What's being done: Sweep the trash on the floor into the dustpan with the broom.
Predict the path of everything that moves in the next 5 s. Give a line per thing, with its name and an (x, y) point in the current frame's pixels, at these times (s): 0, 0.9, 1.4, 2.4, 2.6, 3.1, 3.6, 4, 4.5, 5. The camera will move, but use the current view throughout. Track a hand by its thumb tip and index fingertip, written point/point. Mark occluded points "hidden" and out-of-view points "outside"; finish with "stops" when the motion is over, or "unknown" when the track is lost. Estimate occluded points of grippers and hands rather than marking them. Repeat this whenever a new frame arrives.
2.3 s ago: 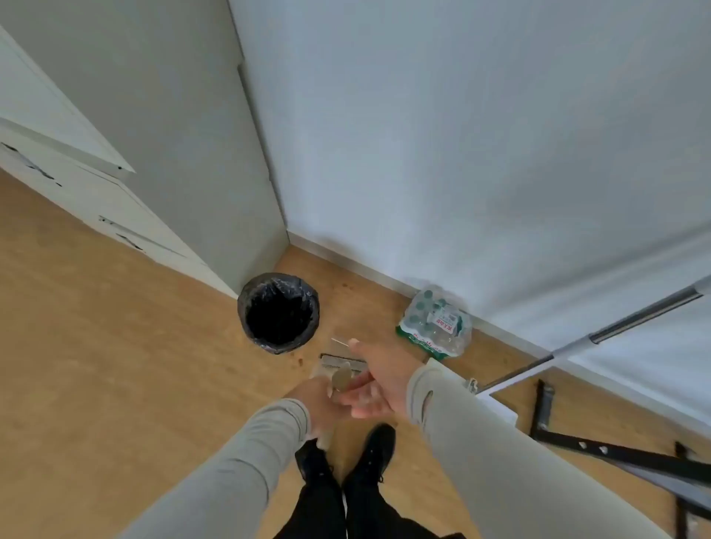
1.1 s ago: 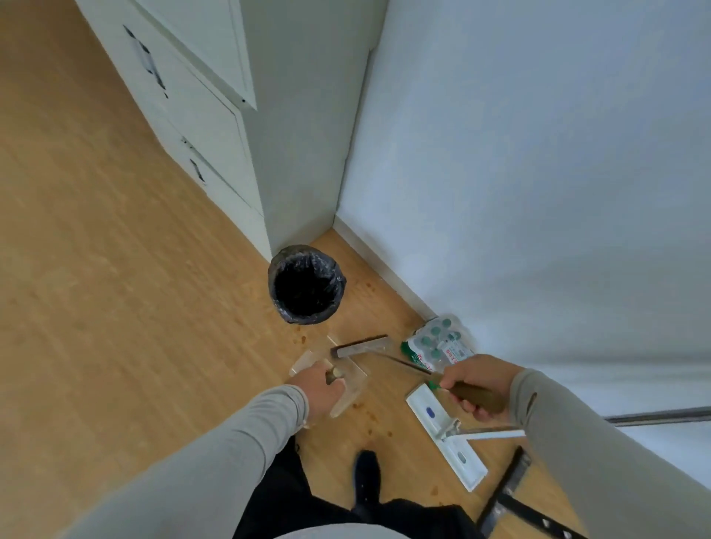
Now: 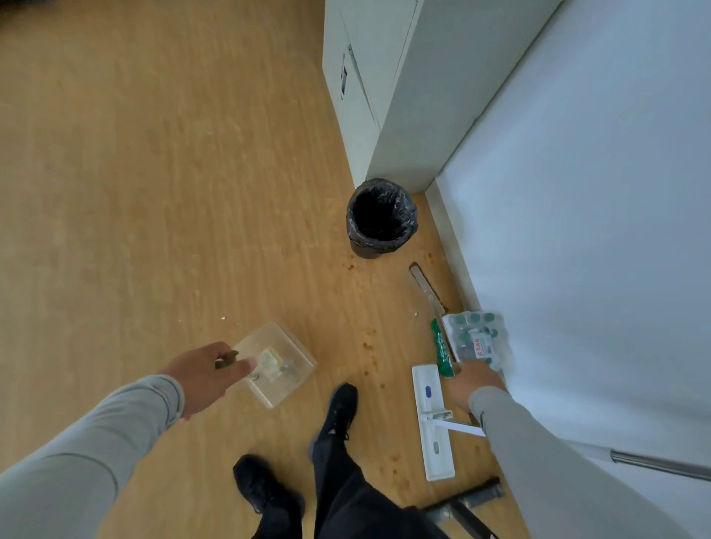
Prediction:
long-handled broom: (440, 322) (352, 372) (334, 384) (195, 376) (173, 338) (181, 367) (166, 393) (113, 317) (125, 321) (122, 333)
clear plastic dustpan: (273, 363) (244, 389) (231, 403) (98, 467) (91, 446) (86, 438) (77, 453) (48, 430) (46, 403) (49, 409)
left hand: (252, 358)/(233, 370) (252, 394)/(234, 388) (235, 409)/(218, 401) (64, 478)/(73, 479) (65, 452)/(70, 459) (66, 438)/(70, 450) (56, 447)/(61, 457) (1, 446)/(21, 455) (9, 403)/(24, 423) (5, 406)/(22, 430)
right hand: (456, 379)/(457, 382) (394, 420)/(390, 403) (392, 436)/(386, 403) (253, 407)/(254, 388) (227, 353)/(229, 349) (241, 354)/(238, 341) (225, 381)/(225, 361) (168, 321)/(169, 317) (172, 290)/(174, 282) (167, 310)/(165, 302)

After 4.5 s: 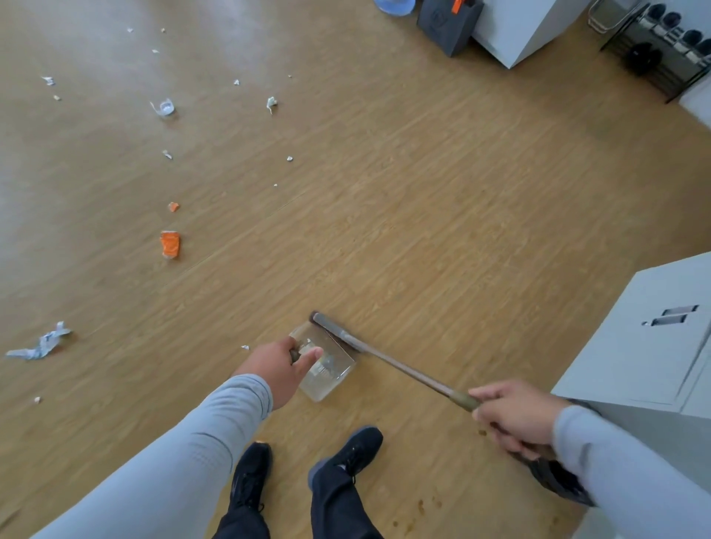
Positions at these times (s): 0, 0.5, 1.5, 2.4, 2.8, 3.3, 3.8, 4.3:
long-handled broom: (411, 372) (399, 375) (204, 421) (159, 519) (205, 475) (285, 351) (292, 379) (219, 424)
clear plastic dustpan: (322, 362) (320, 369) (72, 505) (58, 534) (50, 533) (134, 404) (155, 401) (119, 402)
left hand: (317, 345)/(295, 349) (314, 344)/(291, 355) (41, 512)/(46, 506) (33, 524)/(40, 533) outside (48, 435)/(60, 442) (118, 390)/(115, 401) (90, 390)/(85, 399)
right hand: (481, 418)/(469, 392) (457, 420)/(443, 391) (242, 468)/(243, 440) outside/(237, 514) outside/(276, 501) (368, 414)/(361, 375) (330, 432)/(328, 408) (265, 510)/(280, 473)

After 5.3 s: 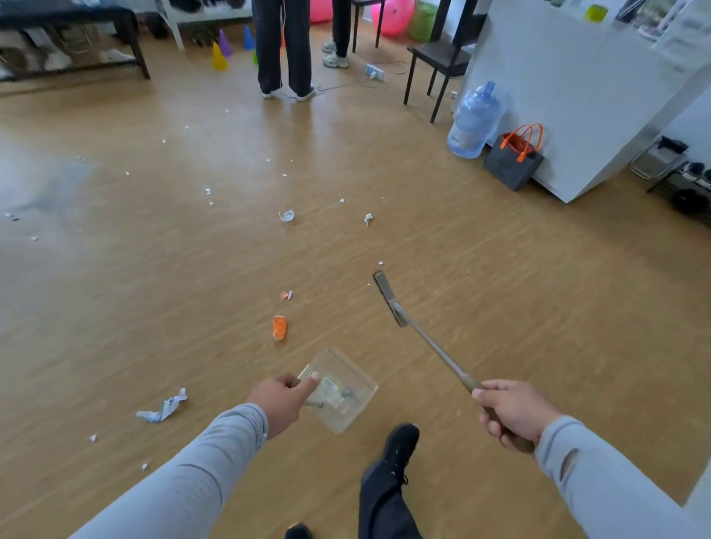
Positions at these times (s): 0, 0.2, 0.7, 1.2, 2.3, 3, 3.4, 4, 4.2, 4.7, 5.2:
long-handled broom: (435, 348) (461, 316) (479, 265) (442, 230) (401, 222) (419, 191) (428, 196) (444, 180) (448, 165) (435, 130) (412, 131)
clear plastic dustpan: (337, 390) (368, 332) (401, 260) (371, 222) (355, 212) (376, 196) (379, 189) (386, 186) (394, 176) (379, 149) (359, 141)
small white paper wad: (381, 262) (381, 262) (381, 262) (381, 262) (381, 262) (381, 262) (373, 184) hidden hidden hidden hidden
left hand: (315, 374)/(303, 398) (339, 326)/(330, 345) (370, 247)/(364, 262) (357, 211)/(349, 225) (348, 205)/(342, 215) (367, 189)/(362, 199) (371, 183)/(367, 192) (373, 183)/(368, 193) (374, 171)/(371, 181) (362, 147)/(360, 156) (352, 141)/(348, 148)
right hand: (476, 399)/(477, 399) (502, 385)/(501, 376) (507, 298)/(504, 295) (465, 244)/(459, 243) (431, 224)/(425, 228) (438, 203)/(429, 206) (467, 203)/(460, 204) (483, 186)/(473, 184) (480, 175)/(473, 172) (460, 142)/(455, 138) (434, 134)/(430, 137)

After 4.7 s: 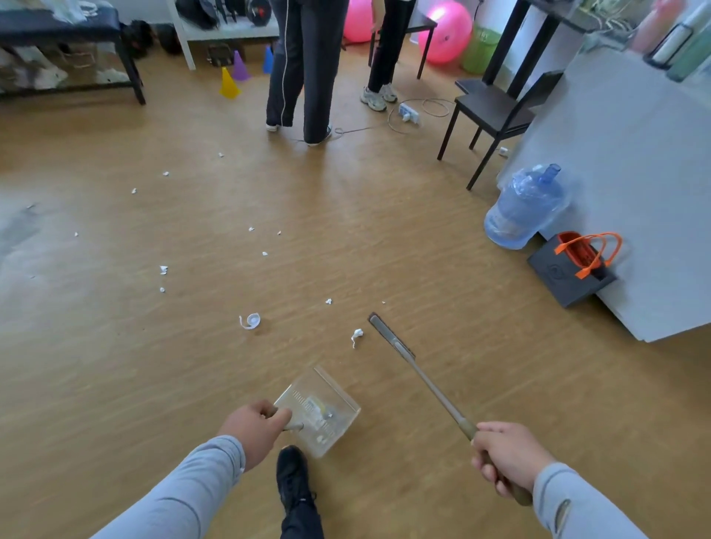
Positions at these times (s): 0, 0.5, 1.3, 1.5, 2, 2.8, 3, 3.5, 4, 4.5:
long-handled broom: (434, 389) (403, 334) (394, 329) (384, 343) (421, 289) (421, 288) (415, 294) (392, 259) (360, 267) (365, 273)
clear plastic dustpan: (318, 411) (302, 350) (313, 331) (313, 332) (324, 316) (348, 291) (345, 291) (325, 285) (315, 276) (307, 274)
left hand: (282, 412)/(277, 427) (288, 352)/(280, 363) (301, 327)/(293, 339) (300, 328)/(292, 339) (302, 319)/(293, 332) (333, 284)/(326, 296) (333, 285)/(325, 299) (303, 285)/(298, 300) (303, 270)/(298, 284) (302, 267)/(296, 281)
right hand: (478, 448)/(470, 435) (436, 367)/(432, 353) (437, 359)/(428, 350) (431, 357)/(424, 353) (464, 314)/(458, 307) (481, 313)/(468, 307) (460, 315)/(448, 307) (440, 277)/(428, 271) (392, 283)/(384, 284) (398, 286)/(394, 282)

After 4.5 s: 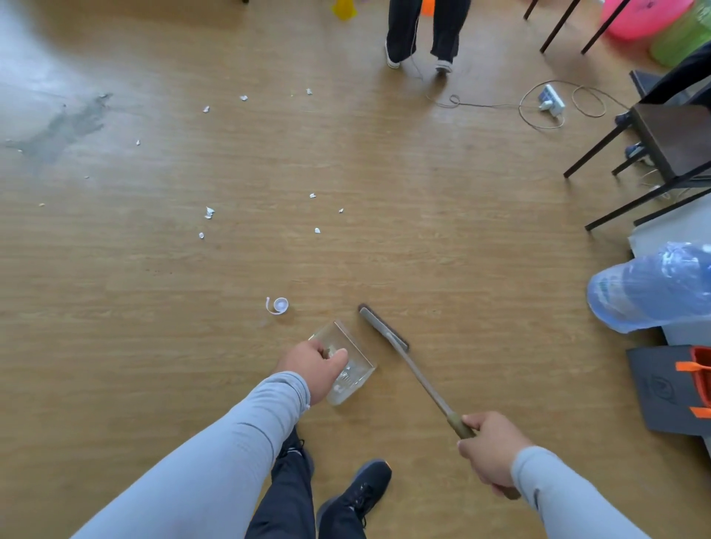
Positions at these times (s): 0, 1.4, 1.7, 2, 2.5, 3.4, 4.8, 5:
long-handled broom: (424, 382) (272, 321) (277, 316) (266, 307) (367, 200) (354, 148) (385, 142) (379, 131)
clear plastic dustpan: (343, 365) (169, 338) (172, 334) (177, 328) (254, 213) (281, 168) (296, 146) (296, 141)
round white plastic cap: (280, 304) (180, 311) hidden hidden hidden hidden hidden hidden
left hand: (340, 352)/(325, 368) (132, 336)/(128, 357) (133, 338)/(121, 358) (129, 329)/(125, 348) (205, 218)/(203, 238) (260, 154)/(252, 171) (277, 129)/(272, 146) (276, 128)/(270, 143)
right hand: (467, 442)/(461, 414) (335, 343)/(328, 324) (318, 349)/(307, 334) (339, 334)/(331, 311) (412, 230)/(404, 220) (410, 147)/(397, 150) (450, 142)/(437, 144) (419, 143)/(410, 143)

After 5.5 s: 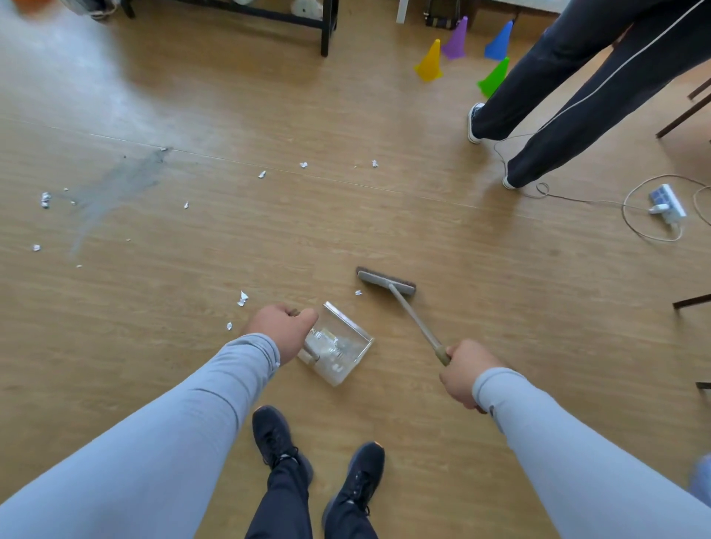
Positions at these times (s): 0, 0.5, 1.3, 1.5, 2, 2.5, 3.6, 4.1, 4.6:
long-handled broom: (418, 321) (435, 334) (421, 341) (414, 362) (441, 291) (402, 230) (474, 47) (435, 33) (415, 59)
clear plastic dustpan: (336, 346) (333, 338) (327, 342) (328, 347) (292, 317) (247, 215) (367, 37) (345, 43) (351, 55)
left hand: (308, 317)/(298, 332) (312, 299)/(300, 313) (299, 315)/(287, 333) (301, 314)/(291, 336) (240, 279)/(236, 298) (211, 233)/(213, 246) (306, 68)/(310, 76) (318, 52)/(314, 67) (345, 53)/(342, 65)
right hand: (455, 373)/(445, 364) (502, 399)/(485, 372) (481, 409)/(468, 380) (494, 416)/(471, 388) (523, 376)/(510, 362) (468, 303)/(468, 310) (526, 81)/(524, 79) (477, 42)/(468, 46) (447, 68)/(439, 81)

